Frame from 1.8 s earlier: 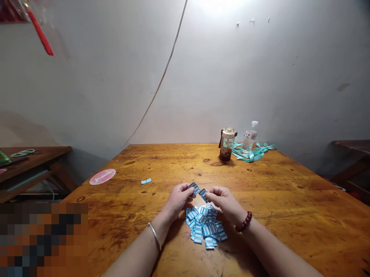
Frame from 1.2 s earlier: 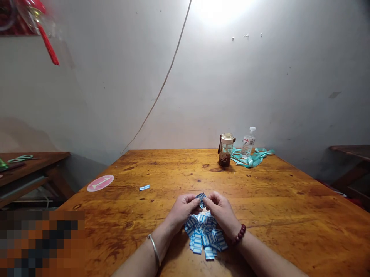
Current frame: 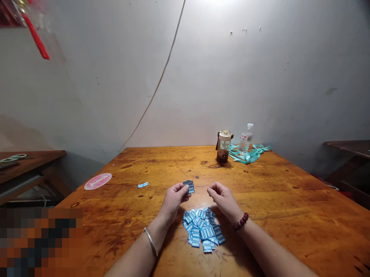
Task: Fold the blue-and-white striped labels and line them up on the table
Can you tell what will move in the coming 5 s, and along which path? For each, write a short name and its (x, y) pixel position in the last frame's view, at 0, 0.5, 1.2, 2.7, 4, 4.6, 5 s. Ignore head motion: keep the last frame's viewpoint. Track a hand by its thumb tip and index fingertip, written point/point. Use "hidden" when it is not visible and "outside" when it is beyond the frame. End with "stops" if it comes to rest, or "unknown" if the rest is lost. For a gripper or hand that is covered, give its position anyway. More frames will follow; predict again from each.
blue-and-white striped label stack: (189, 186) (189, 188) (196, 193) (199, 196) (200, 199) (202, 197) (203, 196)
left hand: (190, 187)/(189, 191) (189, 187)/(189, 191) (198, 193)/(198, 197) (199, 193)/(201, 199) (196, 195)/(204, 198) (198, 194)/(205, 201) (199, 194)/(205, 197)
right hand: (208, 191)/(209, 196) (205, 216)/(203, 212) (200, 195)/(203, 201) (202, 195)/(206, 199) (202, 203)/(198, 190) (202, 201)/(200, 193) (207, 190)/(206, 195)

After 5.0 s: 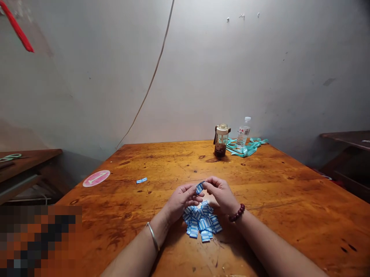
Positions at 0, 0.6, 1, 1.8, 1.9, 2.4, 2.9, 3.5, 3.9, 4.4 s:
blue-and-white striped label stack: (200, 188) (198, 191) (196, 194) (192, 185) (192, 185) (192, 185) (194, 187) (198, 192) stops
blue-and-white striped label: hidden hidden hidden (205, 208) (206, 207) (205, 200) hidden hidden hidden hidden
left hand: (196, 186)/(202, 189) (198, 188)/(201, 188) (197, 187)/(197, 192) (191, 183)/(193, 185) (191, 183)/(192, 185) (191, 183)/(193, 185) (194, 185)/(195, 188) (197, 186)/(199, 191) (195, 185)/(198, 189) (195, 185)/(197, 188)
right hand: (204, 183)/(204, 187) (202, 187)/(201, 191) (202, 188)/(202, 193) (207, 210)/(203, 206) (208, 209)/(205, 207) (209, 198)/(207, 192) unknown

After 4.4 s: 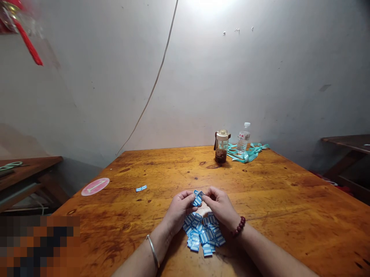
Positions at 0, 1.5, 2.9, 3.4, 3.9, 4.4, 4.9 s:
left hand: (196, 194)/(198, 196) (201, 198)/(203, 198) (200, 196)/(200, 204) (198, 197)/(198, 204) (198, 196)/(199, 204) (196, 193)/(200, 203) (198, 196)/(202, 206)
right hand: (203, 196)/(206, 202) (204, 196)/(203, 197) (201, 197)/(197, 190) (202, 196)/(203, 200) (200, 195)/(201, 196) (202, 196)/(201, 198) (201, 197)/(198, 195)

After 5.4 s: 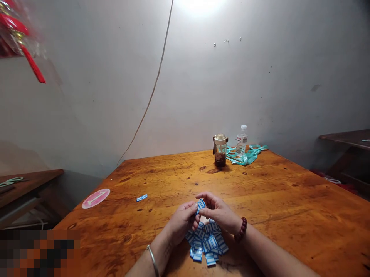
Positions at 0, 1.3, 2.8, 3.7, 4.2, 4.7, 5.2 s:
blue-and-white striped label stack: (201, 206) (202, 202) (189, 197) stops
blue-and-white striped label stack: hidden hidden hidden hidden (201, 222) (198, 215) (198, 212)
left hand: (199, 204)/(200, 213) (203, 208)/(204, 212) (177, 192)/(178, 193) (192, 228)/(195, 220) (193, 226)/(195, 225) (196, 211)/(195, 208) (200, 207)/(202, 210)
right hand: (200, 211)/(198, 199) (204, 200)/(205, 205) (191, 195)/(190, 193) (202, 229)/(200, 222) (206, 218)/(205, 219) (203, 209)/(202, 208) (203, 205)/(199, 208)

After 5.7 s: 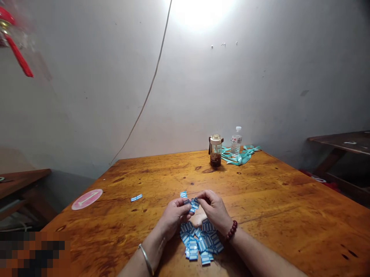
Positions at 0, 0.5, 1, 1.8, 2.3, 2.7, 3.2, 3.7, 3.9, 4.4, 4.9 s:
blue-and-white striped label stack: (194, 205) (193, 207) (193, 211) (193, 206) (184, 198) (185, 199) (190, 201) (192, 202) (192, 203) (193, 204) (195, 206)
blue-and-white striped label: hidden hidden hidden hidden hidden (199, 213) (196, 201) (196, 198) (196, 199) (195, 200) hidden
left hand: (193, 205)/(193, 205) (193, 204)/(194, 204) (194, 209)/(199, 208) (195, 203)/(197, 206) (187, 197)/(188, 199) (188, 198)/(189, 200) (191, 200)/(194, 202) (193, 201)/(196, 202) stops
right hand: (200, 199)/(198, 202) (197, 202)/(197, 204) (198, 205)/(197, 209) (199, 201)/(197, 204) (205, 238)/(202, 234) (199, 217)/(201, 223) (194, 204)/(200, 207) (196, 201)/(198, 204) (195, 202)/(199, 204) (193, 203)/(198, 205) (197, 204)/(197, 206)

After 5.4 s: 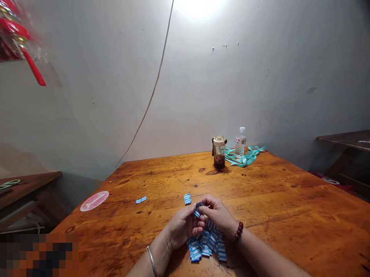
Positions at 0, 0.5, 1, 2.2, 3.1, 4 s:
blue-and-white striped label stack: (198, 210) (198, 214) (196, 214) (198, 211) (205, 194) (205, 195)
left hand: (195, 205)/(204, 211) (198, 207)/(205, 215) (197, 205)/(204, 208) (196, 203)/(204, 210) (184, 196)/(186, 199) (189, 199)/(191, 201)
right hand: (198, 206)/(199, 208) (200, 208)/(191, 204) (199, 222)/(191, 203) (201, 203)/(201, 207) (208, 189)/(206, 188) (217, 227)/(211, 220)

